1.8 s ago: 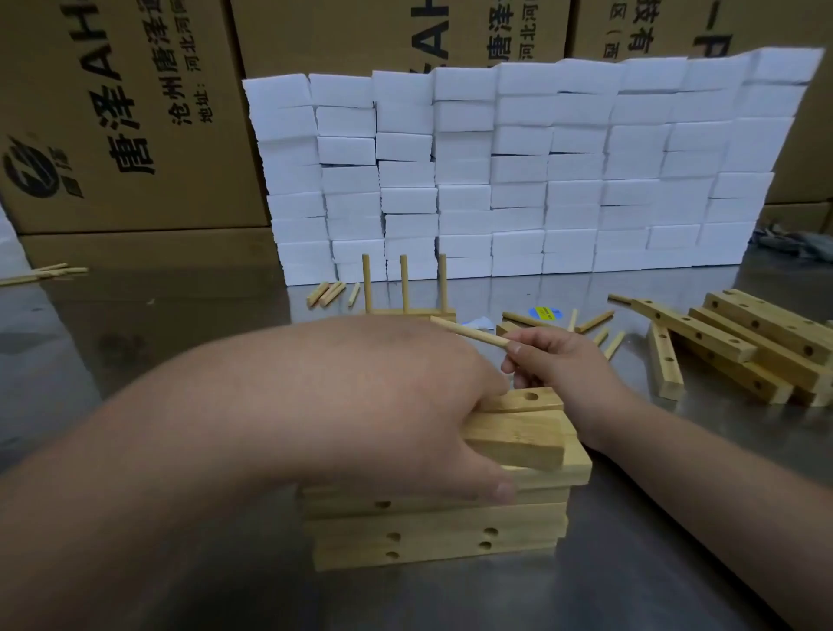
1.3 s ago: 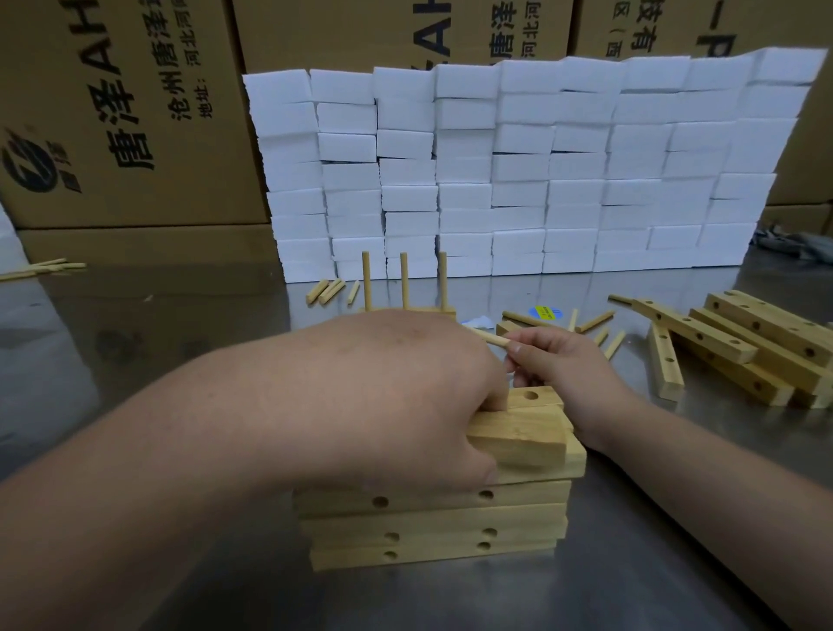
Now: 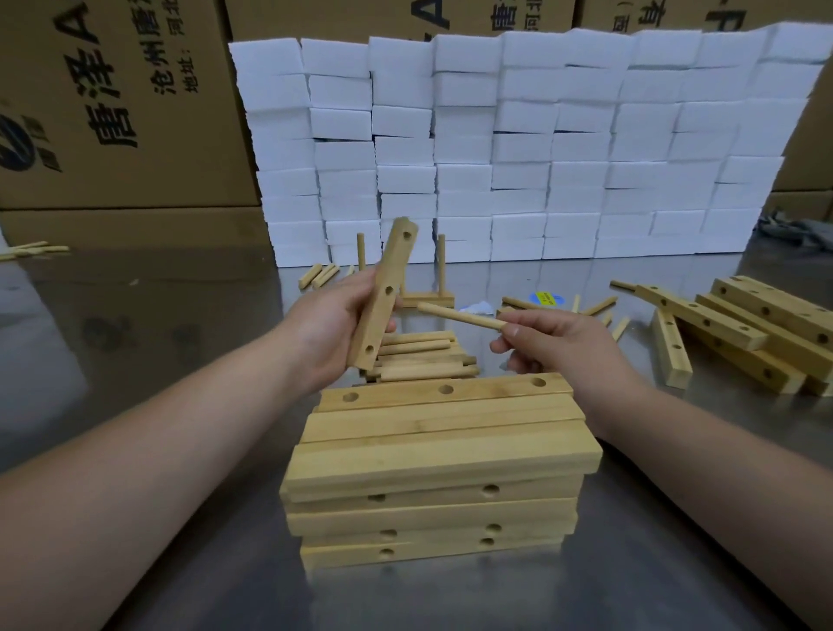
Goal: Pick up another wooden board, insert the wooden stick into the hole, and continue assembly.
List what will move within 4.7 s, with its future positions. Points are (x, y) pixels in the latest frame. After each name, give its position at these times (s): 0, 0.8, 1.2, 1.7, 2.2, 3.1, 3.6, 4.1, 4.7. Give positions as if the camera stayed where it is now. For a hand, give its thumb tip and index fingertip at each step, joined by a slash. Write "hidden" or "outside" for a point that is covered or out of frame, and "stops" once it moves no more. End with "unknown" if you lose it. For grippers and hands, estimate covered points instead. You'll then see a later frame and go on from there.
wooden board with holes: (384, 294) (389, 314) (388, 307) (393, 305) (401, 305) (406, 311) (413, 290) (434, 271) (488, 285)
round wooden stick: (465, 317) (476, 286) (473, 280) (476, 277) (486, 280) (491, 287) (492, 276) (532, 254) (520, 175)
left hand: (377, 274)/(402, 266) (404, 296)/(415, 267) (403, 283)/(424, 245) (406, 277)/(432, 247) (416, 278)/(453, 251) (422, 290)/(460, 257) (422, 275)/(458, 235) (407, 275)/(401, 304) (452, 283)/(457, 325)
right hand: (503, 323)/(492, 316) (508, 299)/(504, 293) (501, 293)/(485, 275) (499, 290)/(487, 270) (503, 298)/(482, 293) (508, 279)/(486, 296) (507, 269)/(482, 300) (579, 227)/(523, 244) (484, 287)/(461, 294)

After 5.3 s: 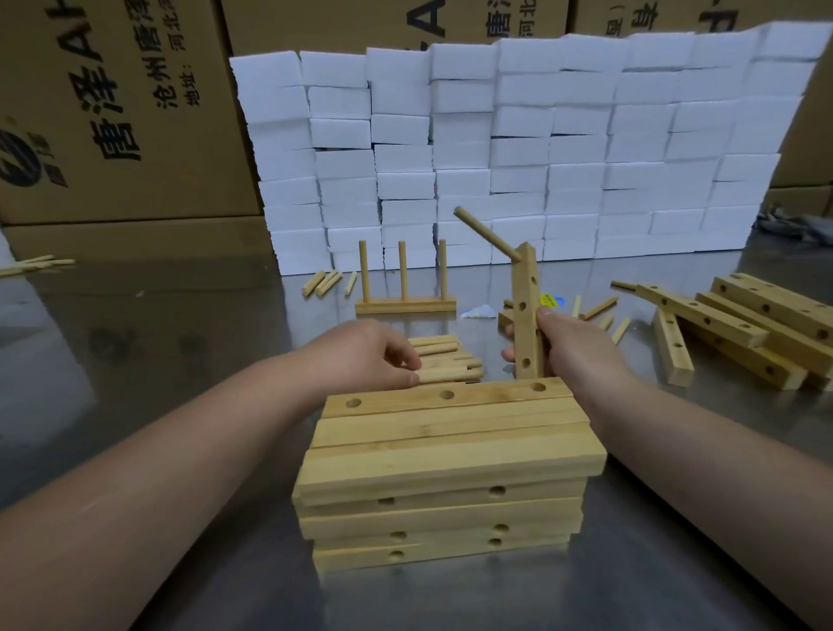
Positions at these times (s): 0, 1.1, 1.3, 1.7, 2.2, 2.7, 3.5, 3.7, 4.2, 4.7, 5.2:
wooden board with holes: (526, 315) (504, 316) (510, 314) (509, 315) (503, 300) (502, 297) (528, 323) (525, 323) (528, 322) (534, 321) (532, 317)
round wooden stick: (487, 234) (444, 253) (454, 246) (450, 249) (427, 248) (423, 246) (478, 262) (472, 266) (475, 265) (488, 259) (485, 255)
round wooden stick: (440, 373) (453, 300) (466, 310) (461, 313) (457, 304) (458, 305) (482, 299) (475, 303) (476, 297) (485, 292) (483, 291)
round wooden stick: hidden hidden hidden hidden hidden hidden (430, 360) (429, 360) (476, 341) (476, 348) (478, 352)
left hand: (422, 373)/(425, 365) (417, 295)/(424, 312) (430, 307)/(438, 319) (429, 308)/(448, 301) (437, 302)/(457, 300) (440, 295)/(456, 329) (399, 358)/(404, 353) (401, 355)/(406, 356) (439, 333)/(442, 338) (442, 346)/(451, 341) (445, 344)/(461, 343)
right hand: (539, 308)/(506, 319) (513, 311)/(496, 292) (519, 310)/(502, 289) (517, 305)/(500, 288) (513, 290)/(493, 253) (504, 289)/(492, 249) (540, 308)/(511, 310) (535, 308)/(510, 309) (529, 318)/(503, 325) (538, 306)/(512, 319) (538, 307)/(512, 318)

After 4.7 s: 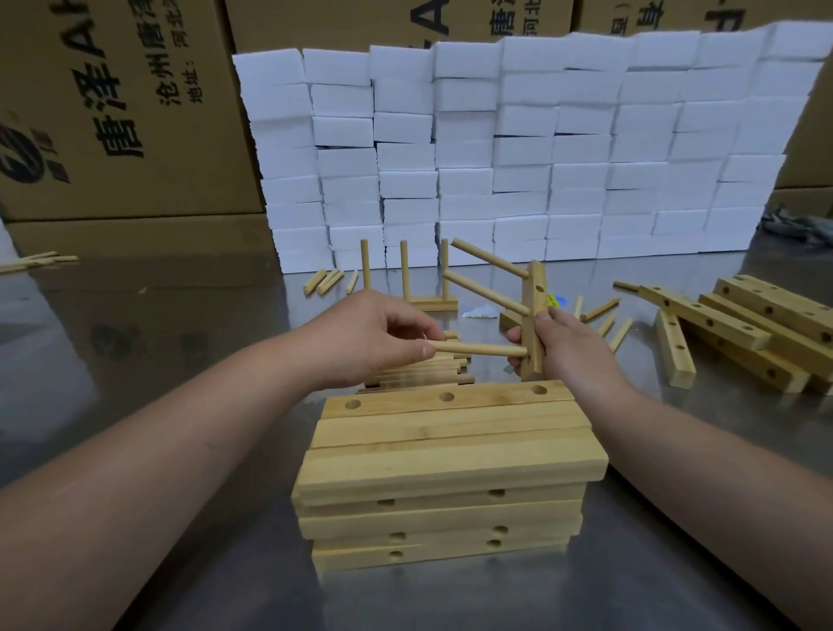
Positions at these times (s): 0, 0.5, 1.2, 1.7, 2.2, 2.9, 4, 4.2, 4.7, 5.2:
wooden board with holes: (535, 321) (533, 317) (533, 317) (519, 313) (525, 308) (533, 280) (524, 268) (524, 277) (449, 272) (414, 311)
round wooden stick: (489, 259) (487, 255) (500, 245) (474, 244) (472, 238) (467, 215) (565, 177) (580, 192) (494, 199) (454, 271)
round wooden stick: (487, 293) (484, 291) (494, 272) (468, 280) (468, 279) (468, 265) (503, 207) (504, 216) (431, 219) (412, 274)
round wooden stick: (476, 349) (479, 352) (422, 289) (458, 332) (473, 346) (488, 330) (434, 240) (430, 243) (368, 240) (369, 275)
left hand: (442, 346)/(452, 341) (445, 345)/(461, 344) (411, 254)/(424, 266) (455, 343)/(479, 335) (460, 339)/(473, 345) (469, 314)/(483, 332) (440, 254)/(434, 267) (462, 305)/(457, 297) (394, 295)/(386, 311) (370, 317)/(370, 313)
right hand: (539, 307)/(514, 319) (539, 308)/(513, 318) (536, 306)/(515, 309) (521, 300)/(497, 301) (523, 292)/(503, 291) (539, 272)/(506, 292) (505, 275)/(499, 276) (496, 287)/(493, 289) (496, 317)/(495, 315) (489, 330)/(484, 341)

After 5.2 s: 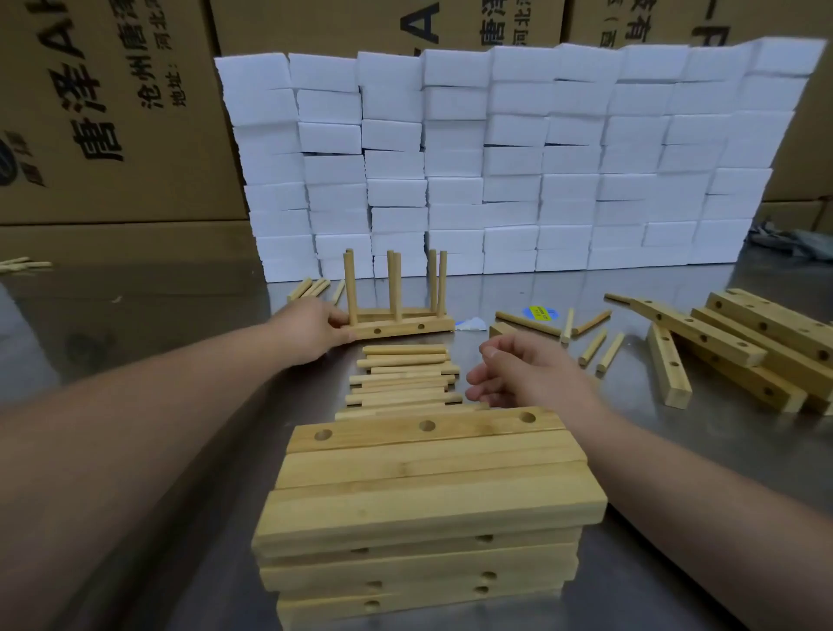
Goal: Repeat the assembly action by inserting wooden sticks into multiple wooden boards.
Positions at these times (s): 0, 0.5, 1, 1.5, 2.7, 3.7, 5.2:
wooden board with holes: (397, 328) (399, 323) (396, 322) (401, 318) (359, 327) stops
wooden board with holes: (427, 425) (427, 425) (427, 425) (427, 425) (427, 425) (444, 336) (482, 357)
round wooden stick: (441, 284) (444, 283) (439, 284) (439, 278) (427, 273) stops
round wooden stick: hidden hidden hidden hidden (407, 362) (399, 351) (399, 332)
left hand: (355, 329)/(355, 325) (358, 319)/(348, 313) (360, 315)/(346, 315) (363, 309)/(345, 300) (367, 359)/(377, 355) (355, 345)/(367, 355) (368, 337)/(372, 338)
right hand: (478, 346)/(472, 357) (474, 347)/(466, 358) (467, 352)/(461, 362) (469, 351)/(463, 362) (469, 315)/(431, 337) (430, 374)/(432, 367) (489, 360)/(467, 334)

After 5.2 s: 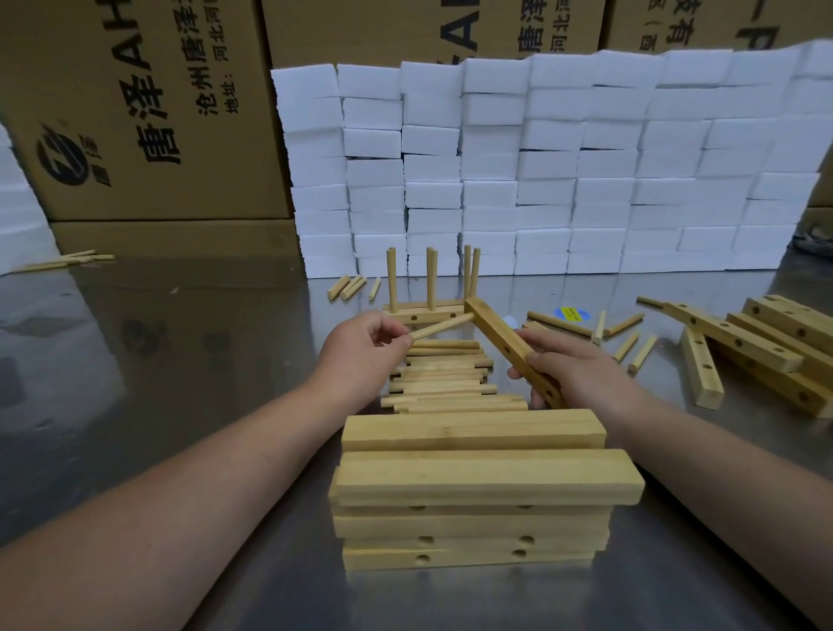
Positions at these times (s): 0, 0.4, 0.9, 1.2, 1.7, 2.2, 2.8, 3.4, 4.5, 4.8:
wooden board with holes: (517, 353) (506, 344) (507, 333) (505, 325) (517, 319) (521, 334) (512, 340) (505, 342) (506, 329) (506, 327)
round wooden stick: (439, 327) (433, 329) (434, 318) (436, 317) (430, 316) (436, 300) (397, 300) (448, 321) (442, 304) (435, 307)
left hand: (410, 331)/(414, 332) (415, 333)/(427, 328) (408, 318)/(425, 334) (411, 315)/(421, 347) (390, 285)/(421, 300) (411, 298)/(430, 314) (414, 296)/(423, 288) (439, 318)/(457, 307) (431, 305)/(444, 291) (434, 307)/(438, 312)
right hand: (524, 355)/(504, 330) (517, 338)/(492, 319) (521, 334)/(500, 312) (519, 333)/(503, 306) (533, 324)/(518, 300) (538, 327)/(509, 341) (526, 333)/(495, 337) (518, 338)/(492, 335) (520, 329)/(499, 302) (519, 330)/(491, 292)

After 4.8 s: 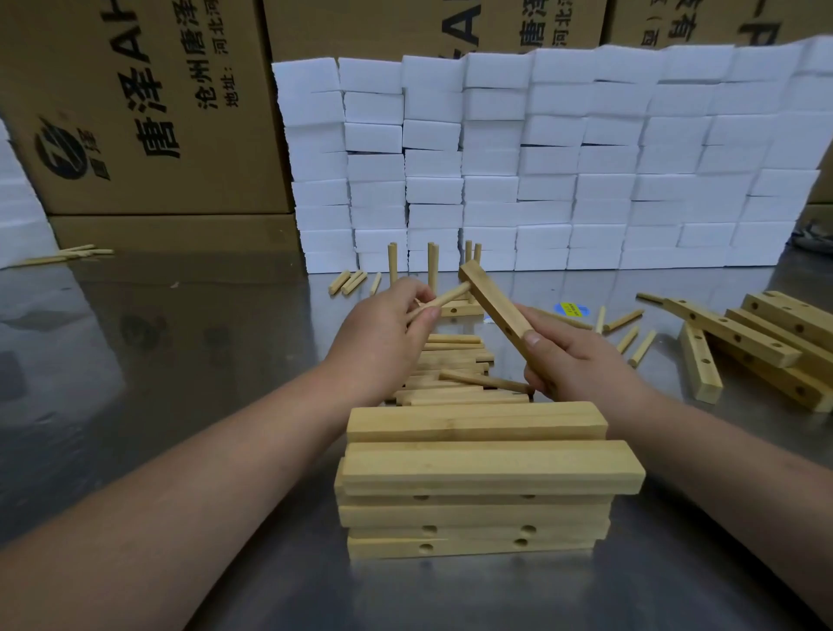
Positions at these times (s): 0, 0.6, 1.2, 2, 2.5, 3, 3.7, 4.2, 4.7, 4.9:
wooden board with holes: (508, 321) (505, 323) (561, 309) (555, 313) (557, 315) (537, 313) (538, 309) (539, 306) (529, 289) (528, 291)
round wooden stick: (437, 302) (443, 304) (497, 251) (495, 258) (501, 250) (471, 256) (471, 261) (471, 257) (448, 244) (446, 251)
round wooden stick: (485, 381) (485, 381) (485, 381) (496, 381) (478, 338) (484, 318) (491, 307) stops
left hand: (436, 301)/(441, 306) (423, 298)/(447, 307) (417, 306)/(443, 305) (465, 367)/(467, 373) (434, 324)/(438, 326) (434, 307)/(443, 310) (445, 301)/(448, 295) (459, 307)/(474, 301) (472, 299)/(481, 320) (471, 302)/(485, 323)
right hand: (521, 325)/(493, 287) (515, 331)/(497, 299) (574, 299)/(544, 299) (566, 310)/(540, 336) (571, 313)/(539, 340) (549, 312)/(523, 333) (545, 311)/(519, 296) (546, 309)/(519, 295) (535, 298)/(516, 250) (533, 302)/(516, 252)

